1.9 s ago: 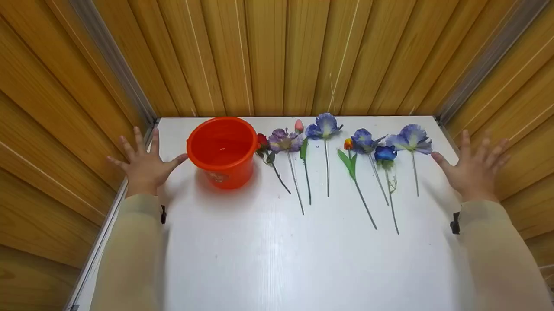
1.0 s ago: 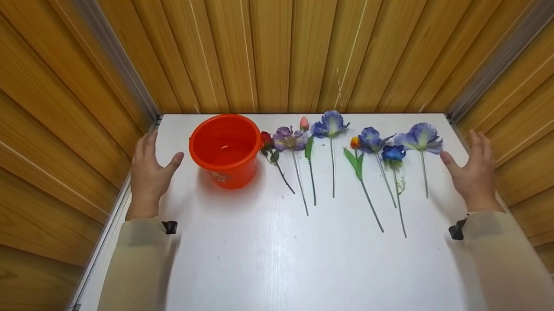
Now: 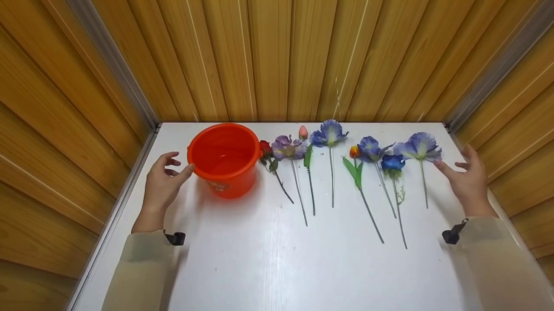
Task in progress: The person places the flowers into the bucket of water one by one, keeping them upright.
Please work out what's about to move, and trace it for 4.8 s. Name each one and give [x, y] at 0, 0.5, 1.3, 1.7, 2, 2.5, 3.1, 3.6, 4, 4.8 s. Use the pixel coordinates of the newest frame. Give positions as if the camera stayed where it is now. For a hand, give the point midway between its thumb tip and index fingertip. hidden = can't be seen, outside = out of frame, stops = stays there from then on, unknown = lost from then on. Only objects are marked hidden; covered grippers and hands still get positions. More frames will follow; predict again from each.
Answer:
large blue-purple iris flower: [420, 149] [420, 149] [420, 149] [420, 149] [421, 150] [416, 150] [418, 148] [433, 140] [439, 129] [427, 112]
right hand: [455, 155] [448, 159] [438, 167] [433, 172] [432, 175] [427, 182] [431, 181] [440, 174] [444, 167] [424, 153]

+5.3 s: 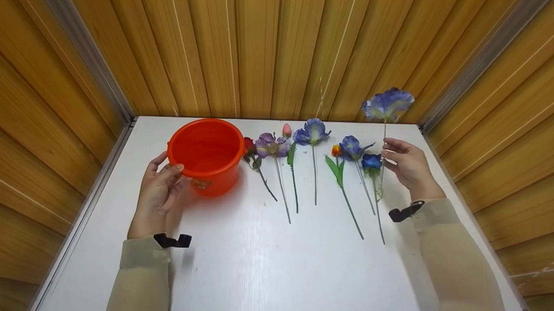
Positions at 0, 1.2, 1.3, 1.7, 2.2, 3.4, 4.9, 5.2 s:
large blue-purple iris flower: [388, 107] [325, 97] [321, 96] [301, 97] [277, 90] [217, 60] [183, 102] [181, 104]
right hand: [386, 148] [331, 143] [328, 143] [309, 143] [286, 138] [232, 115] [203, 142] [204, 144]

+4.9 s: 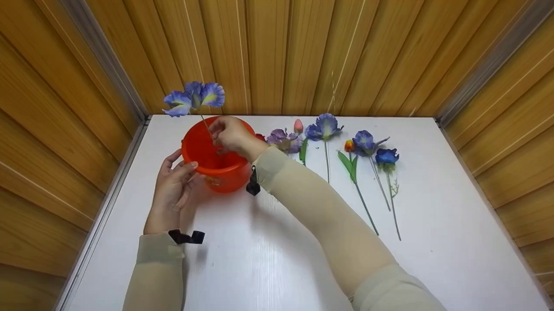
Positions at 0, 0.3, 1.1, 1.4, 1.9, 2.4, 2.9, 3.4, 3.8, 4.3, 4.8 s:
large blue-purple iris flower: [196, 100] [194, 103] [201, 122] stops
right hand: [216, 140] [217, 142] [216, 140] [223, 131] [264, 121] [286, 136] [308, 150] [338, 155] [367, 160] [398, 170] [401, 173]

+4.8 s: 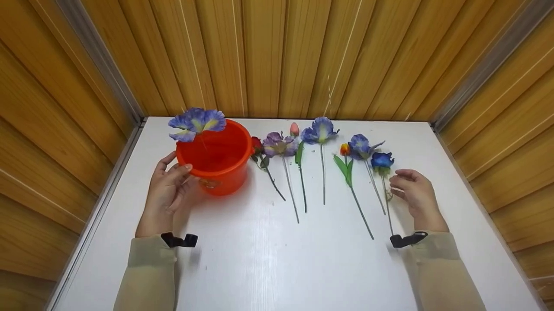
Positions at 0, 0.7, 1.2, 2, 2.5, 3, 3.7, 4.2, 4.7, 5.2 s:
dark blue rose: [383, 162] [383, 162] [384, 161] [389, 157] [400, 148] [407, 140] [416, 120] [410, 108] [382, 104] [350, 101]
right hand: [396, 177] [392, 184] [391, 190] [397, 186] [403, 177] [404, 170] [410, 153] [405, 142] [380, 139] [350, 136]

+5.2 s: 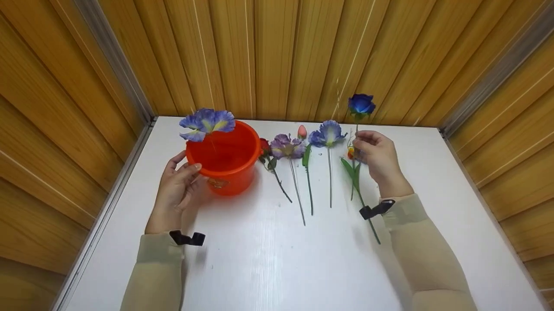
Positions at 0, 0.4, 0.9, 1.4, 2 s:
dark blue rose: [362, 105] [322, 101] [291, 90] [284, 73] [283, 53]
right hand: [359, 140] [323, 137] [294, 129] [282, 116] [274, 98]

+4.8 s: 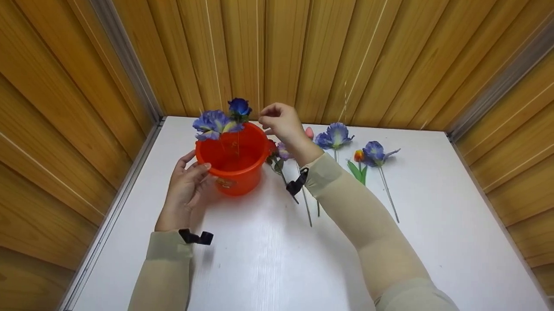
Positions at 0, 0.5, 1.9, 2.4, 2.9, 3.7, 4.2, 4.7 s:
right hand: [263, 120] [285, 124] [366, 156] [383, 164] [392, 172] [390, 181] [389, 184] [392, 179]

